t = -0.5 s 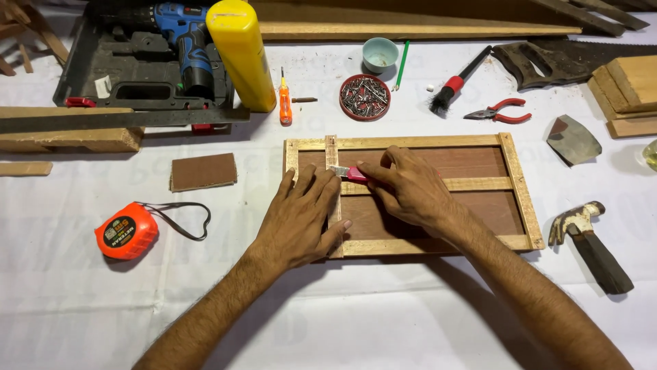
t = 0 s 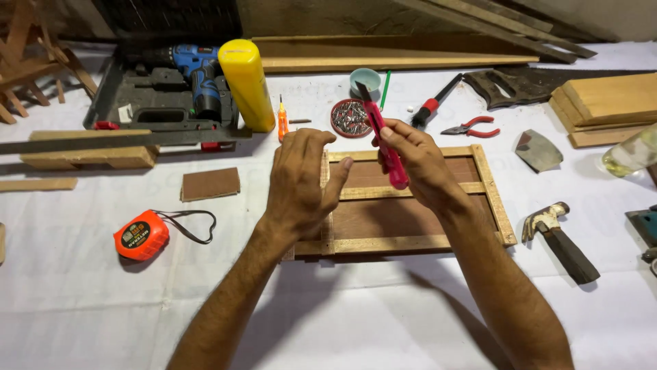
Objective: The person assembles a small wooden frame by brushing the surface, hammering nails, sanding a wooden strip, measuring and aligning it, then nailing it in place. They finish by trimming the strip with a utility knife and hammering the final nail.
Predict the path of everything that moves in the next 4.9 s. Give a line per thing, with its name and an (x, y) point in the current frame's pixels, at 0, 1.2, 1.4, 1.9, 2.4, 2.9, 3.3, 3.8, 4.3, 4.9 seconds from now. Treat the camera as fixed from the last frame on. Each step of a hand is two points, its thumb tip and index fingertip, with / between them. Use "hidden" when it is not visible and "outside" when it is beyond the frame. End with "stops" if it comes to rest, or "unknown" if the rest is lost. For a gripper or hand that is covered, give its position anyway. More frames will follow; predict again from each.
pink utility knife: (384, 139) (372, 139) (367, 145) (355, 153) (351, 142) (366, 188) (356, 201) (356, 191) (356, 202) (356, 193)
left hand: (348, 163)/(332, 140) (387, 156)/(368, 129) (354, 127)/(348, 119) (354, 137)/(346, 133) (345, 127)/(340, 122) (323, 201)/(315, 171) (343, 246)/(328, 204) (349, 240)/(331, 191) (352, 254)/(332, 203) (352, 247)/(331, 195)
right hand: (382, 136)/(370, 129) (391, 124)/(367, 139) (375, 133)/(352, 146) (362, 149)/(343, 150) (366, 162)/(345, 147) (371, 202)/(366, 177) (364, 215)/(358, 195) (363, 201)/(358, 185) (365, 213)/(358, 194) (365, 202)/(358, 185)

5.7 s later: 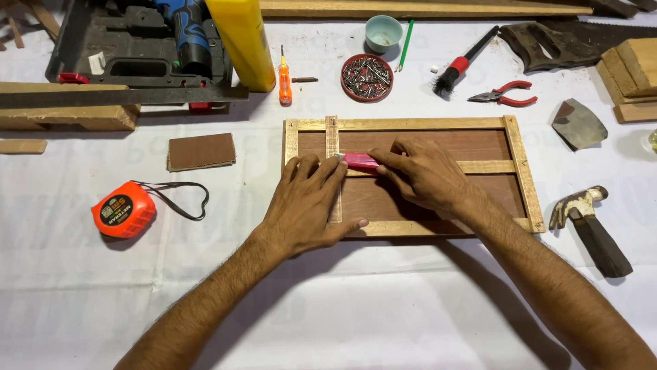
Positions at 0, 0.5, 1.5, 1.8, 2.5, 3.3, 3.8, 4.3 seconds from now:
pink utility knife: (368, 162) (392, 158) (565, 151) (552, 156) stops
claw hammer with black handle: (592, 232) (592, 232) (592, 232) (592, 232) outside (388, 127) (364, 119) (366, 112)
left hand: (364, 225)/(339, 163) (373, 208)/(362, 145) (534, 160)/(554, 142) (537, 164)/(546, 147) (506, 189)/(517, 161) (329, 165)/(325, 134) stops
right hand: (378, 175)/(371, 153) (403, 168)/(393, 152) (556, 162)/(565, 152) (557, 165)/(569, 156) outside (380, 133)/(384, 115) (359, 126)/(364, 107) (360, 119)/(362, 101)

